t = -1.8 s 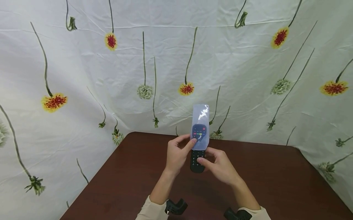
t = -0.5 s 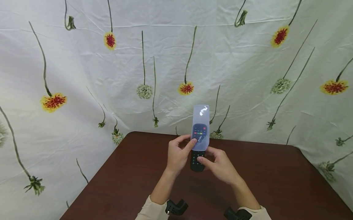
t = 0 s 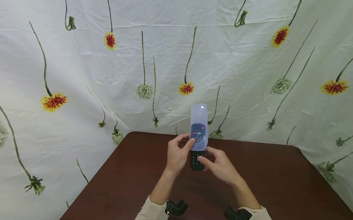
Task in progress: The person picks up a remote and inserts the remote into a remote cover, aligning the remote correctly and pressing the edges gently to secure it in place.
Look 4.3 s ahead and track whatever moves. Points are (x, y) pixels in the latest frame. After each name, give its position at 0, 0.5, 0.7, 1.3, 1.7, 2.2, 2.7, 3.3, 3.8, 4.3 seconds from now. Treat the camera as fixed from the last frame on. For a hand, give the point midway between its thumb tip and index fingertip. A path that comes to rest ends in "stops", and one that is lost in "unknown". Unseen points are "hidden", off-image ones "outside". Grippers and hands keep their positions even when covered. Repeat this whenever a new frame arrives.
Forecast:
black remote control: (197, 147) (202, 150) (204, 151) (210, 148) (218, 145) stops
translucent remote cover: (199, 127) (205, 131) (208, 133) (216, 130) (225, 126) (226, 125) (225, 124) stops
left hand: (188, 137) (193, 141) (196, 142) (199, 145) (207, 160) stops
right hand: (190, 153) (202, 141) (201, 142) (207, 141) (216, 136) (217, 136) (220, 135) (217, 136) stops

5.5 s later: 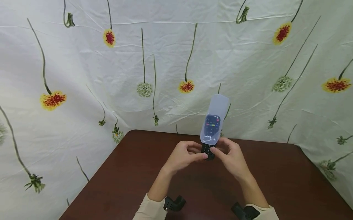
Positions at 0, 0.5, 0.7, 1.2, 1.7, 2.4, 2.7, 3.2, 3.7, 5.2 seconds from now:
black remote control: (210, 137) (202, 142) (197, 146) (196, 147) (195, 146) (195, 145) (195, 144) (196, 143) (196, 142) (214, 134)
translucent remote cover: (215, 120) (205, 125) (198, 127) (196, 129) (196, 128) (196, 127) (197, 128) (198, 127) (198, 126) (215, 118)
left hand: (198, 151) (181, 132) (182, 132) (183, 132) (182, 132) (183, 132) (183, 132) (184, 133) (181, 131) (201, 150)
right hand: (203, 144) (195, 150) (192, 152) (191, 154) (189, 153) (189, 152) (188, 151) (189, 150) (189, 150) (212, 137)

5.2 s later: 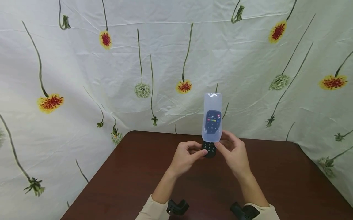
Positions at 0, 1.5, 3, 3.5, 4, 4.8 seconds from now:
black remote control: (211, 134) (216, 138) (208, 131) (202, 135) (191, 143) (191, 144)
translucent remote cover: (212, 117) (222, 124) (210, 117) (203, 121) (189, 129) (189, 130)
left hand: (199, 150) (202, 153) (197, 147) (184, 136) (174, 131) (177, 133)
right hand: (210, 136) (219, 134) (202, 143) (197, 146) (188, 154) (188, 154)

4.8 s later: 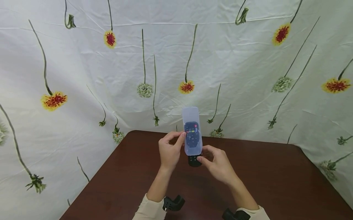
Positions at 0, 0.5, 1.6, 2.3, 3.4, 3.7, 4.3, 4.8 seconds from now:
black remote control: (193, 144) (195, 143) (209, 131) (209, 131) (216, 138) stops
translucent remote cover: (192, 131) (194, 131) (210, 119) (211, 119) (219, 126) stops
left hand: (179, 133) (181, 134) (195, 145) (197, 147) (200, 153) stops
right hand: (190, 154) (191, 154) (202, 143) (203, 142) (220, 135) (219, 136) stops

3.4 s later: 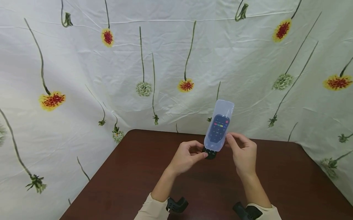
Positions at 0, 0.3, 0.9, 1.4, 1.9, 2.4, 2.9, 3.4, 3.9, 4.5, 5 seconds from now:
black remote control: (216, 137) (215, 137) (215, 137) (215, 137) (211, 132) (209, 129) (209, 130) (199, 135) (193, 139) stops
translucent remote cover: (219, 125) (219, 125) (219, 126) (219, 126) (213, 121) (211, 119) (211, 119) (200, 124) (192, 129) stops
left hand: (200, 152) (200, 153) (200, 153) (199, 153) (197, 149) (196, 148) (198, 145) (182, 131) (177, 130) (180, 131) (181, 131)
right hand: (219, 134) (219, 135) (217, 135) (217, 136) (210, 138) (203, 142) (202, 141) (195, 147) (191, 151) stops

